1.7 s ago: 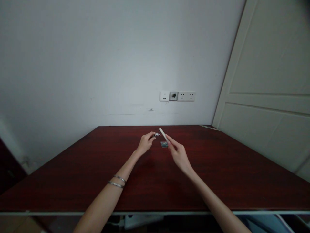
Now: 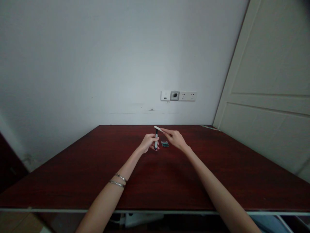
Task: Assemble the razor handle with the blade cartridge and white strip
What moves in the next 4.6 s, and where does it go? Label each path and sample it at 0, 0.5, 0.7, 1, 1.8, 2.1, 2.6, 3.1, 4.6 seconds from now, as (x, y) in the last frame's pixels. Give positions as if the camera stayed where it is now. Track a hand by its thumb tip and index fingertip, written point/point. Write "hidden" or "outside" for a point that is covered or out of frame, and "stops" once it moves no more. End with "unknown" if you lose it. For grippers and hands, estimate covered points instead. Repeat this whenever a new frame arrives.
silver and black razor handle: (156, 140) (155, 139) (155, 140) (155, 140) (154, 140) (154, 139) (155, 137) (155, 138) (153, 135)

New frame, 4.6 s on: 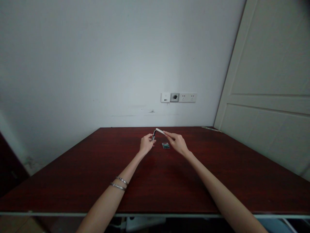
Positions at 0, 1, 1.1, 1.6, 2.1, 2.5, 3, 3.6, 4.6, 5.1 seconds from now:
white toothbrush: (164, 133) (166, 134) (170, 132) (170, 137) (173, 142) (166, 148) (164, 154) stops
right hand: (166, 137)/(163, 132) (169, 136)/(166, 132) (172, 134)/(169, 130) (171, 138)/(169, 136) (170, 141)/(169, 139) (164, 148)/(162, 145) (164, 154)/(159, 153) (166, 149)/(162, 146) (166, 145)/(165, 146) (165, 143)/(164, 143)

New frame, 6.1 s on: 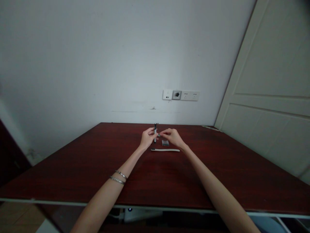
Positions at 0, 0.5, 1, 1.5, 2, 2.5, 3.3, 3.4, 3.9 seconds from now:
silver and black razor handle: (155, 133) (153, 131) (150, 127) (152, 131) (159, 134) stops
green and black blade cartridge: (159, 135) (158, 134) (158, 131) (161, 128) stops
left hand: (159, 134)/(157, 130) (157, 132)/(155, 128) (154, 127)/(152, 125) (156, 132)/(155, 130) (162, 141)/(159, 138) stops
right hand: (161, 134)/(159, 134) (162, 136)/(159, 135) (163, 133)/(160, 132) (164, 126)/(162, 127) (164, 126)/(163, 127) (163, 127)/(161, 128) stops

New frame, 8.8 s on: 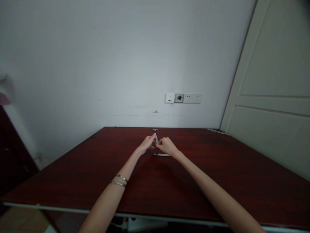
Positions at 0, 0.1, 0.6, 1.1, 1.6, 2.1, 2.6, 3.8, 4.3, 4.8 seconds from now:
silver and black razor handle: (156, 138) (158, 139) (157, 143) (157, 144) (160, 145) stops
green and black blade cartridge: (155, 129) (157, 131) (156, 138) stops
green and black blade cartridge: (153, 147) (153, 147) (153, 147) (153, 147) (151, 146) (154, 141) (160, 139) (165, 134) (165, 134) (167, 139)
left hand: (155, 134)/(158, 139) (150, 131)/(153, 138) (149, 141)/(148, 143) (152, 146)/(149, 146) (156, 149)/(152, 147) (158, 144)/(157, 140) (162, 142)/(163, 136) (165, 135)/(164, 135) (163, 136)/(163, 136) (164, 139)/(165, 140)
right hand: (157, 145)/(159, 148) (158, 144)/(160, 147) (157, 149)/(159, 146) (157, 148)/(160, 148) (165, 139)/(169, 145) (166, 138)/(166, 141) (165, 137)/(163, 138) (166, 133)/(165, 134) (170, 132)/(169, 131) (169, 139)/(168, 140)

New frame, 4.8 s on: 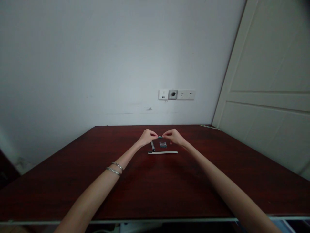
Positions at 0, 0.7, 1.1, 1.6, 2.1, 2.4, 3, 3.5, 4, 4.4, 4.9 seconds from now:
green and black blade cartridge: (160, 137) (163, 143) stops
left hand: (157, 137)/(158, 138) (162, 148)/(165, 140) (161, 148)/(164, 139) (161, 148)/(163, 142) (161, 147)/(163, 142) (161, 148)/(163, 143) (155, 136)/(157, 133) (142, 134)/(142, 134) (160, 148)/(162, 141) stops
right hand: (163, 137)/(162, 138) (167, 143)/(166, 144) (166, 144)/(166, 144) (165, 144)/(164, 144) (165, 144)/(164, 145) (166, 142)/(163, 143) (165, 141)/(162, 141) (161, 141)/(159, 141) (164, 144)/(163, 144) (166, 143)/(164, 144) (166, 143)/(165, 146)

